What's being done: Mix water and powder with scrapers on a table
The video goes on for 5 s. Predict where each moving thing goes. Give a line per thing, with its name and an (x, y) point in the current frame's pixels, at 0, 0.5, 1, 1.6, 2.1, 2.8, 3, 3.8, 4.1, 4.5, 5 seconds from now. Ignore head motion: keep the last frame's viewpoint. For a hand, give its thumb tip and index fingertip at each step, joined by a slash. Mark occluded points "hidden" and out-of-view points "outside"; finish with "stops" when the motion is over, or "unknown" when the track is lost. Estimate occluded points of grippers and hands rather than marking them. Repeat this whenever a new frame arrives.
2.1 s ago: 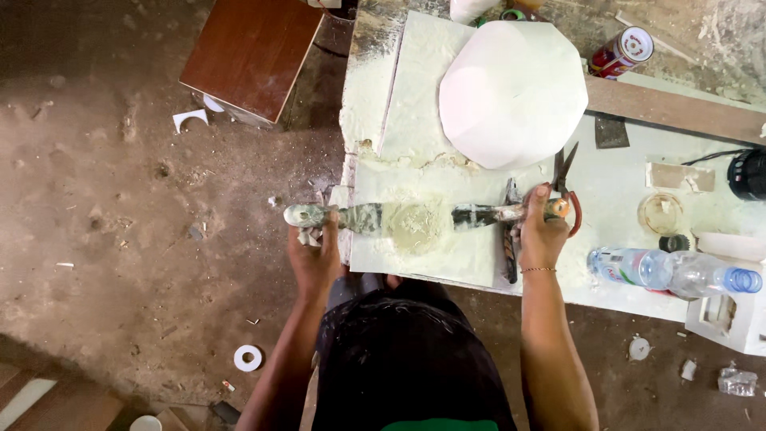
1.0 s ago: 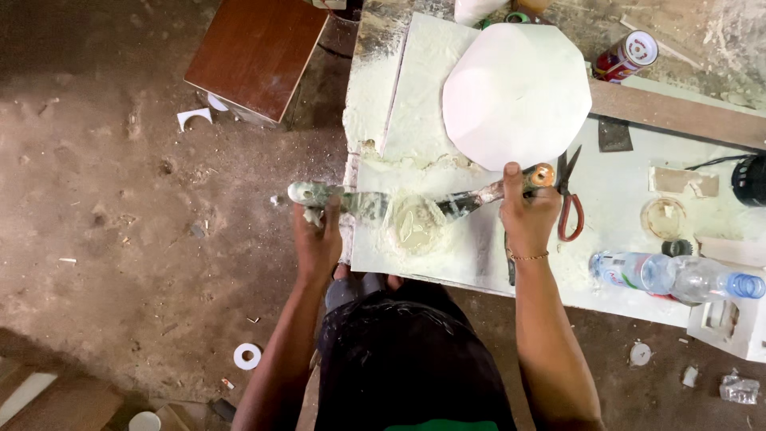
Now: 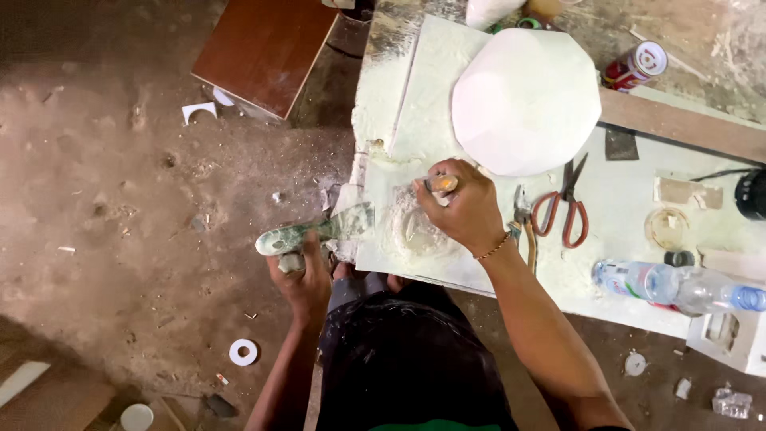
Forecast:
green-handled scraper: (317, 231) (280, 266) (279, 267) (297, 260) (341, 253) (332, 254) (331, 252) (328, 254) (326, 254) (315, 256) (329, 245)
orange-handled scraper: (436, 187) (412, 195) (436, 244) (488, 229) (482, 256) (469, 201) (454, 218) (457, 229) (441, 195) (437, 224) (452, 219)
left hand: (316, 234)/(299, 228) (269, 267)/(257, 272) (273, 265)/(258, 267) (311, 261)/(280, 257) (344, 256)/(323, 244) (336, 260)/(319, 247) (333, 258)/(315, 244) (329, 260)/(314, 250) (327, 259)/(310, 249) (316, 260)/(300, 252) (329, 248)/(314, 240)
right hand: (419, 182)/(432, 181) (399, 195)/(410, 188) (438, 258)/(440, 245) (488, 238)/(488, 224) (476, 254)/(479, 252) (464, 207)/(471, 193) (452, 227)/(450, 214) (462, 243)/(444, 230) (425, 201)/(433, 193) (420, 221)/(426, 221) (446, 215)/(448, 215)

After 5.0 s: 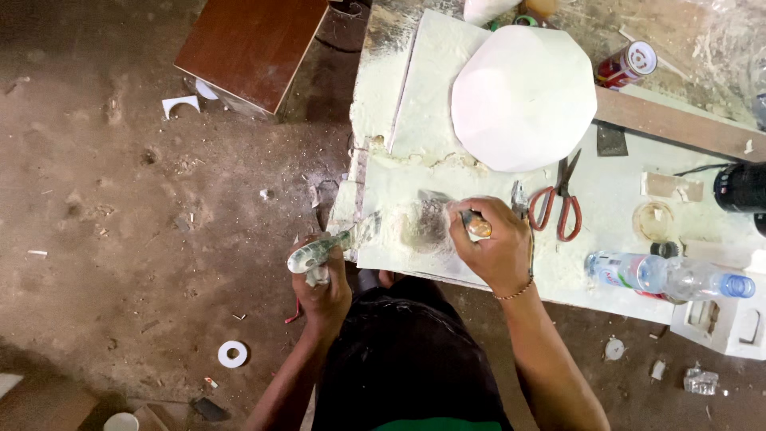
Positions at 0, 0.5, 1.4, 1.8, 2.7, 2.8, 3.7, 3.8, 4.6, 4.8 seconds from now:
green-handled scraper: (335, 243) (336, 243) (319, 241) (344, 220) (352, 221) (351, 220) (327, 248) (335, 248) (370, 240) (364, 239)
orange-handled scraper: (461, 215) (481, 221) (486, 243) (478, 265) (448, 270) (445, 268) (452, 222) (501, 218) (456, 245) (459, 245)
left hand: (336, 247)/(320, 238) (335, 245)/(319, 235) (316, 244)/(314, 242) (348, 225)/(334, 215) (367, 225)/(348, 215) (365, 223)/(347, 213) (338, 251)/(319, 237) (344, 256)/(325, 239) (384, 237)/(371, 219) (384, 243)/(369, 224)
right hand: (454, 211)/(457, 211) (474, 212)/(483, 215) (481, 232)/(483, 236) (471, 254)/(484, 263) (433, 279)/(444, 269) (434, 272)/(447, 262) (443, 220)/(456, 217) (494, 220)/(506, 214) (449, 250)/(458, 246) (453, 255)/(463, 241)

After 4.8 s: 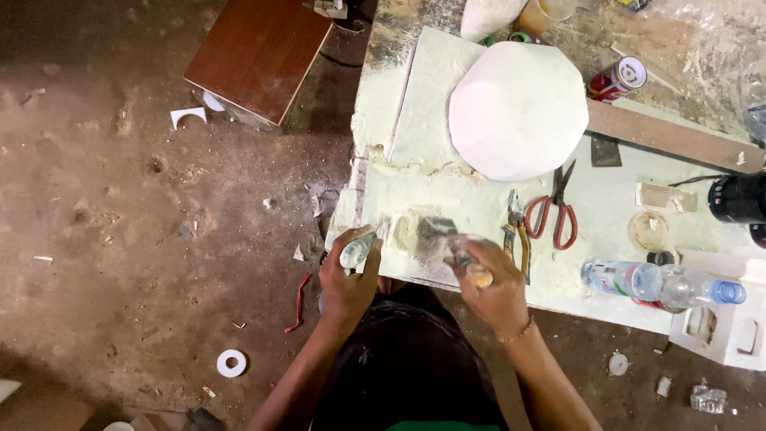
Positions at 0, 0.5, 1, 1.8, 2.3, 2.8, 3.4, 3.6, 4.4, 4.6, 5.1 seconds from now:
green-handled scraper: (364, 244) (370, 226) (418, 248) (353, 244) (388, 246) (337, 255) (341, 278) (338, 286) (333, 299) (332, 295) (328, 286)
orange-handled scraper: (456, 251) (476, 243) (506, 227) (495, 238) (491, 265) (496, 261) (466, 255) (465, 242) (432, 253) (425, 242) (433, 227)
left hand: (383, 249)/(368, 230) (382, 223)/(371, 209) (421, 249)/(428, 230) (369, 242)/(355, 230) (412, 241)/(398, 232) (350, 255)/(334, 239) (350, 277)/(332, 262) (345, 284)/(327, 270) (338, 295)/(318, 282) (343, 292)/(320, 281) (327, 285)/(314, 275)
right hand: (450, 261)/(459, 247) (464, 247)/(473, 239) (493, 220)/(505, 225) (484, 226)/(496, 227) (486, 257)/(486, 257) (484, 262)/(487, 251) (460, 272)/(455, 261) (461, 256)/(455, 246) (427, 264)/(420, 257) (415, 248)/(412, 241) (420, 226)/(424, 220)

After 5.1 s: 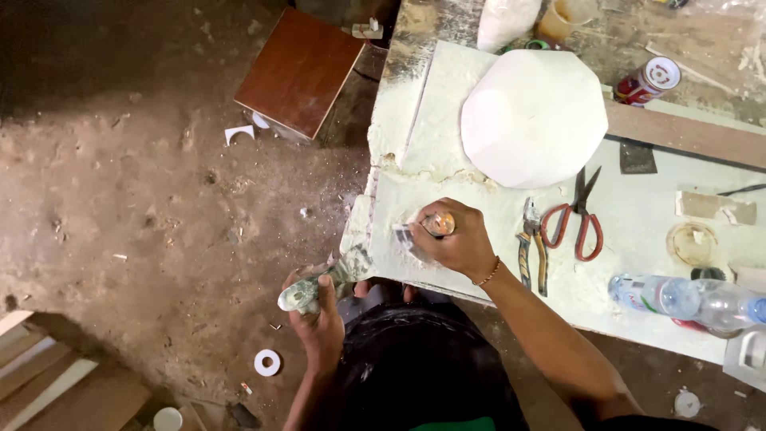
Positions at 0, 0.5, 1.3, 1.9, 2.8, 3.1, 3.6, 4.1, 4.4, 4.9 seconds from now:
green-handled scraper: (326, 280) (329, 268) (346, 254) (353, 237) (395, 216) (368, 214) (358, 245) (360, 241) (354, 245) (365, 252)
orange-handled scraper: (426, 229) (427, 221) (426, 217) (456, 216) (469, 246) (448, 225) (447, 236) (435, 222) (459, 233) (454, 259)
left hand: (324, 279)/(314, 270) (327, 267)/(326, 267) (356, 250)/(344, 235) (373, 233)/(362, 224) (407, 222)/(408, 206) (384, 216)/(381, 201) (368, 242)/(359, 229) (374, 238)/(365, 225) (367, 241)/(358, 228) (375, 248)/(369, 240)
right hand: (414, 227)/(417, 221) (405, 220)/(414, 216) (409, 216)/(416, 216) (438, 207)/(450, 211) (445, 231)/(454, 239) (436, 218)/(443, 221) (436, 224)/(443, 232) (416, 213)/(425, 216) (448, 235)/(453, 228) (447, 269)/(444, 262)

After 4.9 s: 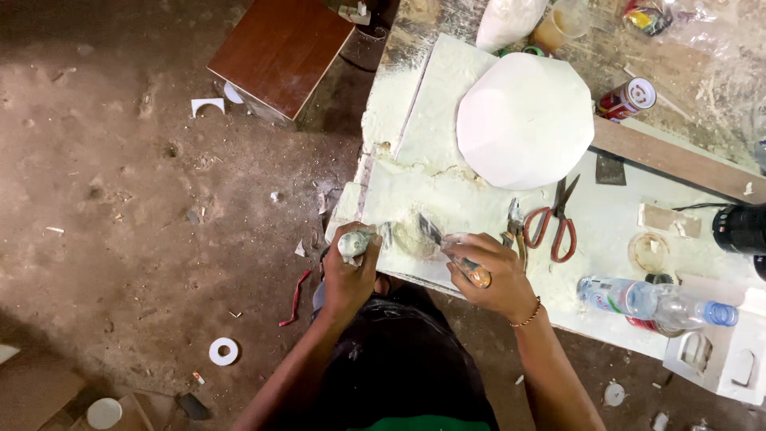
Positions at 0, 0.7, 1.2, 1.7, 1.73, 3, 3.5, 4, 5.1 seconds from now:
green-handled scraper: (364, 241) (370, 245) (367, 244) (397, 188) (400, 190) (354, 210) (344, 240) stops
orange-handled scraper: (456, 253) (466, 249) (475, 248) (454, 255) (450, 255) (492, 247) (483, 267) (473, 274) (473, 274)
clear plastic water bottle: (656, 303) (656, 303) (656, 303) (656, 303) (656, 303) (656, 303) (656, 303) (656, 303) (494, 270)
left hand: (375, 237)/(368, 228) (394, 245)/(380, 232) (383, 244)/(371, 233) (414, 199)/(408, 182) (416, 201)/(410, 184) (368, 212)/(358, 199) (349, 250)/(340, 237) (349, 236)/(338, 228) (350, 247)/(342, 233)
right hand: (448, 262)/(446, 255) (457, 257)/(455, 247) (467, 258)/(462, 246) (438, 262)/(443, 257) (434, 262)/(439, 256) (490, 243)/(494, 241) (485, 290)/(497, 275) (601, 301)/(672, 336) (477, 287)/(491, 244)

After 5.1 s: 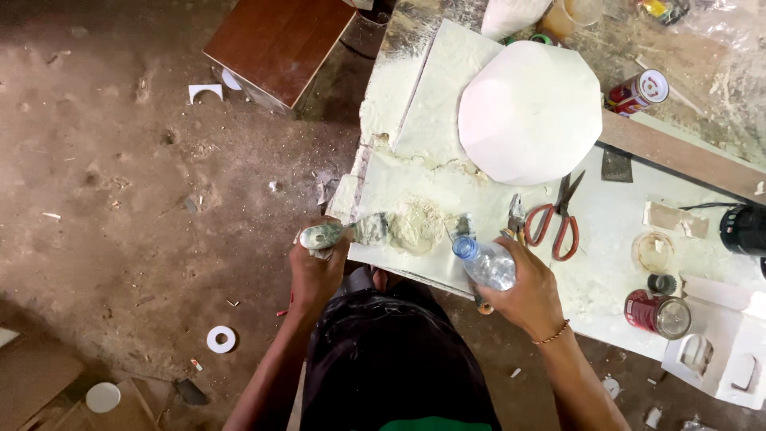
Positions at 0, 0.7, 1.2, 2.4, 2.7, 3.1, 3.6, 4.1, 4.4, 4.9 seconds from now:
green-handled scraper: (343, 232) (345, 230) (345, 230) (351, 228) (352, 228) (351, 229) (382, 166) (439, 189) (426, 183) (393, 180)
clear plastic water bottle: (497, 268) (497, 258) (498, 259) (500, 259) (503, 259) (503, 258) (634, 266) (651, 296) (647, 285) (652, 282)
left hand: (348, 241)/(340, 226) (348, 233)/(338, 220) (350, 235)/(336, 219) (357, 233)/(340, 218) (358, 232)/(342, 219) (356, 233)/(343, 219) (390, 174)/(380, 152) (452, 198)/(450, 175) (438, 192)/(437, 169) (399, 188)/(390, 166)
right hand: (478, 285)/(494, 241) (479, 275)/(492, 234) (479, 273)/(491, 233) (480, 273)/(490, 232) (483, 271)/(493, 233) (484, 271)/(494, 233) (610, 242)/(672, 258) (640, 268)/(692, 304) (622, 256)/(665, 279) (627, 259)/(669, 270)

